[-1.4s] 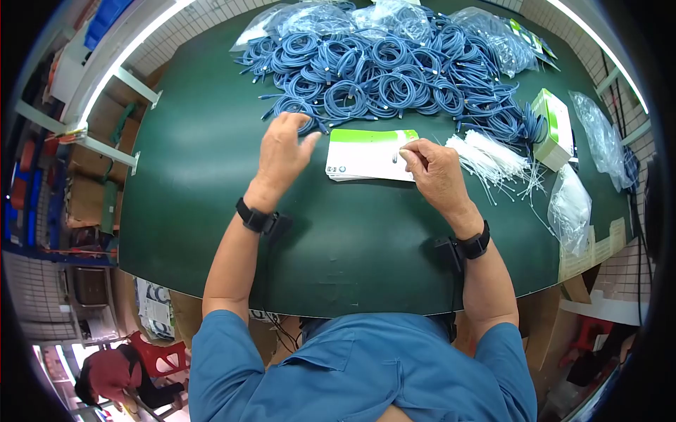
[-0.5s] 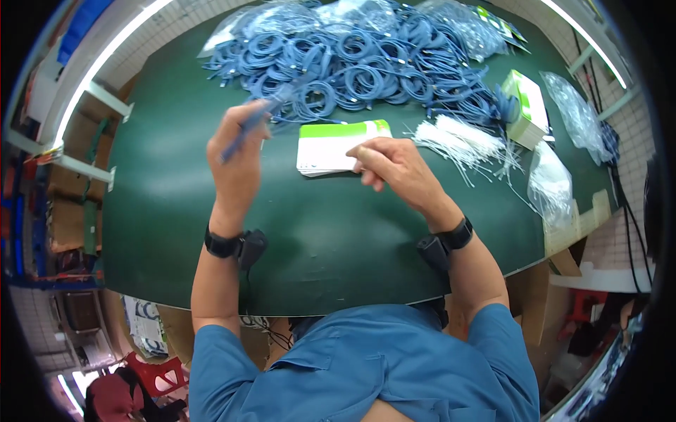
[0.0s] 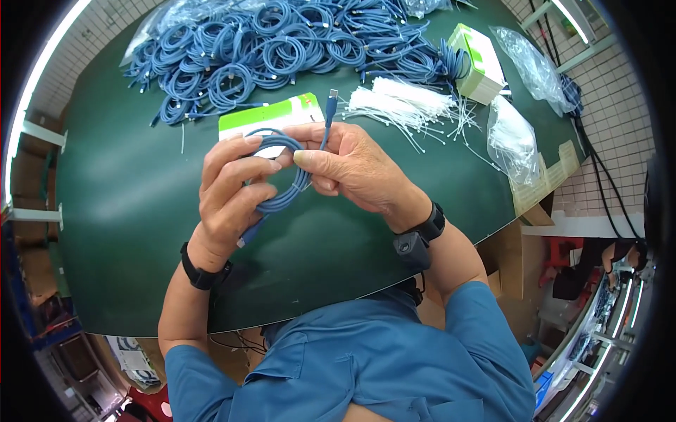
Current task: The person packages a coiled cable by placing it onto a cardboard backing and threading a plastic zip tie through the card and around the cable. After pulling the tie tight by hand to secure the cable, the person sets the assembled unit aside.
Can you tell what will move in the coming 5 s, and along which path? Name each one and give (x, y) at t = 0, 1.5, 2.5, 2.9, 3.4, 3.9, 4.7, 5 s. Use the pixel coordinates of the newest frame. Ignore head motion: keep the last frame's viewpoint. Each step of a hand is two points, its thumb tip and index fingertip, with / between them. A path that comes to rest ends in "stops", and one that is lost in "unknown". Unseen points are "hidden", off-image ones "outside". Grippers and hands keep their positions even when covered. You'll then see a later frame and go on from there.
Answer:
coiled blue cable: (272, 171) (271, 110) (275, 148) (277, 145) (279, 156) (282, 153) (279, 191) (282, 161)
left hand: (274, 178)/(269, 184) (270, 116)/(240, 81) (230, 100)/(269, 99) (256, 112)/(269, 108) (271, 132)/(274, 129) (285, 139)/(292, 122) (264, 172)/(266, 156) (273, 156)/(244, 105)
right hand: (295, 151)/(275, 141) (296, 174)/(290, 135) (299, 149)/(279, 145) (319, 127)/(285, 142) (304, 133)/(283, 153) (298, 141)/(287, 159) (286, 192)/(297, 196) (294, 158)/(296, 170)

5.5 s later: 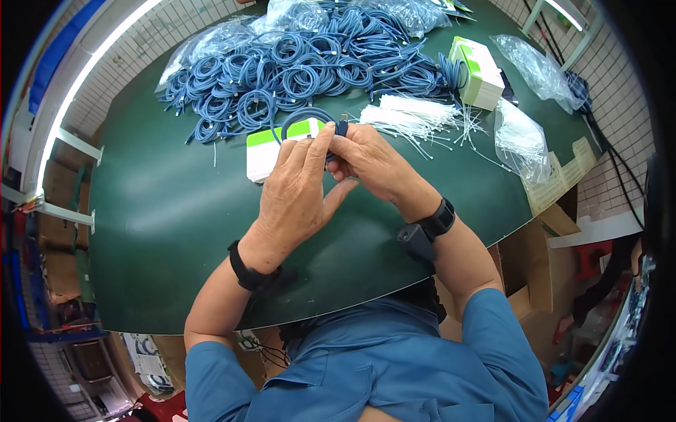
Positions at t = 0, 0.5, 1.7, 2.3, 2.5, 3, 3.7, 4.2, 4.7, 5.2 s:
coiled blue cable: (311, 129) (300, 143) (320, 166) (322, 172) (320, 176) (315, 156) (331, 123) (336, 114) (309, 142) (303, 155)
green and white backing card: (285, 147) (285, 147) (285, 147) (285, 147) (285, 147) (285, 147) (295, 145) (297, 147) (313, 194) (288, 202)
left hand: (344, 180)/(330, 123) (322, 179)/(324, 154) (324, 202)/(325, 192) (319, 208)/(329, 197) (311, 213)/(326, 201) (305, 197)/(318, 187) (298, 171)/(290, 122) (280, 152)/(282, 135) (297, 198)/(294, 192) (298, 231)/(296, 219)
right hand: (322, 140)/(316, 158) (318, 144)/(317, 151) (336, 208)/(327, 182) (342, 206)/(335, 188) (342, 207)/(332, 190) (334, 189)/(323, 172) (341, 150)/(332, 137) (343, 138)/(338, 123) (318, 166)/(313, 152) (311, 183)/(306, 171)

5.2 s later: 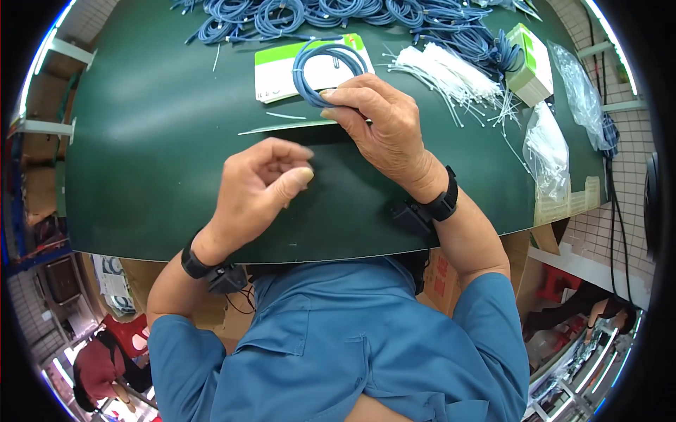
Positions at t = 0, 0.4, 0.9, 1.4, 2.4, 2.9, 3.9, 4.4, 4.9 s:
coiled blue cable: (328, 75) (314, 102) (337, 67) (321, 79) (320, 86) (318, 86) (297, 70) (293, 77) (301, 98)
green and white backing card: (296, 127) (300, 126) (328, 81) (317, 88) (316, 105) (314, 98) (307, 77) (308, 83) (311, 98)
left hand: (299, 164)/(299, 148) (290, 141)/(304, 133) (315, 102)/(330, 84) (318, 86)/(319, 81) (309, 77)/(317, 77) (311, 82)/(311, 75) (287, 68)/(283, 60) (286, 76)/(277, 63) (292, 99)/(281, 73)
right hand: (329, 110)/(328, 94) (327, 139)/(319, 120) (341, 111)/(339, 88) (320, 124)/(320, 100) (325, 126)/(317, 105) (325, 125)/(317, 105) (436, 94)/(443, 93) (439, 86)/(441, 87) (440, 69)/(442, 67)

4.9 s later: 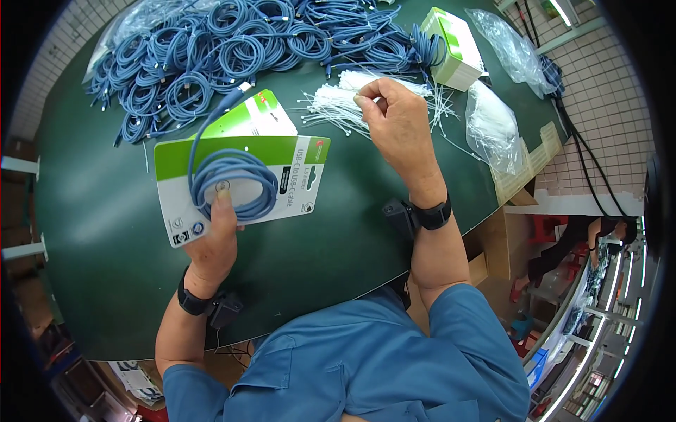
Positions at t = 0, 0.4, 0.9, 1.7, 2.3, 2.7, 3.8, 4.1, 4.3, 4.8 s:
coiled blue cable: (233, 186) (316, 262) (342, 281) (366, 284) (377, 292) (382, 299) (380, 294) (269, 213) (233, 142) (253, 118)
green and white backing card: (242, 185) (295, 246) (310, 266) (311, 267) (314, 274) (318, 290) (317, 288) (253, 201) (242, 141) (265, 117)
white zip tie: (359, 98) (360, 112) (326, 152) (295, 142) (303, 173) (309, 228) (299, 226) (292, 218) (288, 212) (277, 197)
left hand: (226, 191)/(207, 165) (282, 254)/(284, 234) (285, 277)/(292, 260) (291, 272)/(303, 256) (292, 276)/(306, 261) (297, 281)/(309, 270) (299, 269)/(305, 258) (259, 224)/(246, 207) (227, 157)/(214, 135) (243, 129)/(227, 112)
right hand: (359, 100)/(361, 96) (354, 94)/(354, 91) (315, 131)/(302, 119) (303, 158)/(302, 161) (299, 190)/(293, 182) (292, 246)/(285, 239) (295, 250)/(287, 240) (331, 119)/(336, 90) (314, 158)/(324, 131) (284, 174)/(277, 168)

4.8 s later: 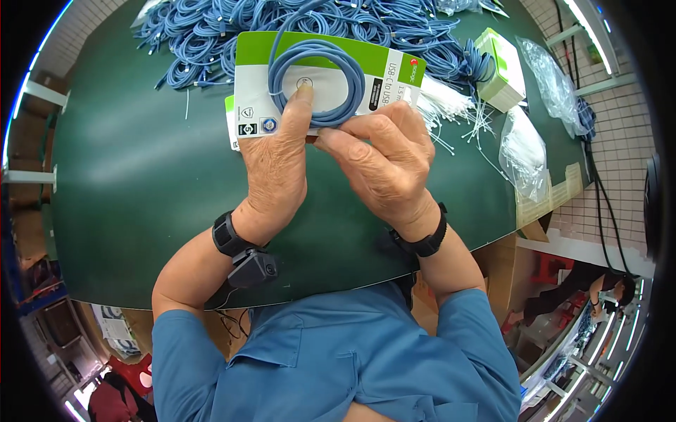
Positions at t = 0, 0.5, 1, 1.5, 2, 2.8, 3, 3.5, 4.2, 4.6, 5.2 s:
coiled blue cable: (316, 83) (313, 75) (327, 77) (322, 93) (330, 91) (320, 82) (316, 73) (307, 67) (325, 81) (335, 91) (332, 90)
green and white backing card: (327, 85) (319, 76) (328, 83) (325, 97) (331, 94) (320, 85) (317, 76) (309, 70) (327, 85) (334, 92) (333, 90)
white zip tie: (322, 163) (315, 146) (330, 152) (331, 142) (330, 150) (329, 167) (334, 164) (325, 172) (339, 129) (350, 96) (335, 123)
left hand: (305, 90)/(291, 73) (304, 82)/(294, 71) (317, 99)/(304, 79) (312, 100)/(311, 91) (319, 106)/(322, 93) (306, 98)/(296, 81) (301, 88)/(289, 70) (290, 85)/(283, 67) (305, 96)/(298, 79) (322, 105)/(319, 91) (318, 103)/(312, 87)
right hand: (332, 144)/(331, 134) (318, 171)/(316, 166) (331, 134)/(327, 135) (336, 128)/(329, 125) (326, 130)/(333, 124) (310, 151)/(327, 149) (312, 149)/(330, 147) (301, 159)/(323, 154) (321, 137)/(339, 128) (346, 109)/(347, 98) (339, 145)/(327, 135)

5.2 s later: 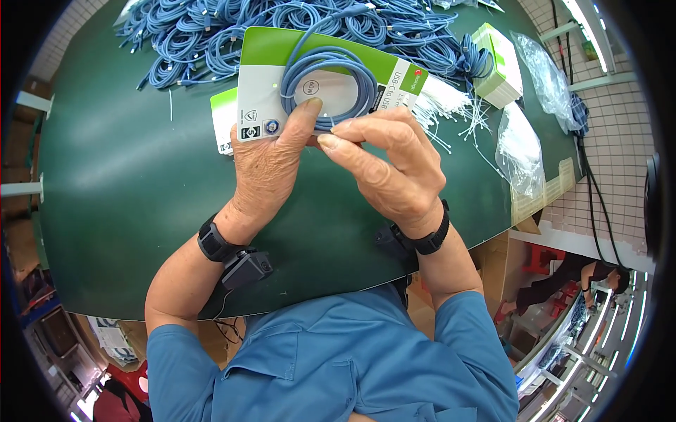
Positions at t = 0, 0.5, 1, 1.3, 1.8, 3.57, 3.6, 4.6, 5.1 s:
coiled blue cable: (328, 88) (327, 86) (327, 87) (331, 87) (336, 95) (352, 123) (353, 123) (252, 27) outside
green and white backing card: (330, 88) (327, 84) (327, 85) (329, 85) (335, 95) (362, 123) (365, 123) (260, 27) (214, 23)
white zip tie: (333, 124) (330, 145) (329, 146) (329, 148) (329, 145) (344, 154) (346, 154) (274, 69) (233, 26)
left hand: (313, 102)/(306, 85) (313, 101)/(306, 84) (313, 103)/(305, 89) (319, 108)/(312, 96) (320, 119)/(323, 107) (341, 137)/(334, 102) (344, 138)/(337, 103) (261, 55)/(254, 38) outside
right hand: (336, 148)/(326, 140) (343, 143)/(338, 137) (343, 144)/(336, 137) (342, 134)/(336, 132) (341, 138)/(339, 135) (386, 156)/(378, 127) (390, 146)/(379, 121) (423, 92)/(413, 87) (231, 214)/(242, 206)

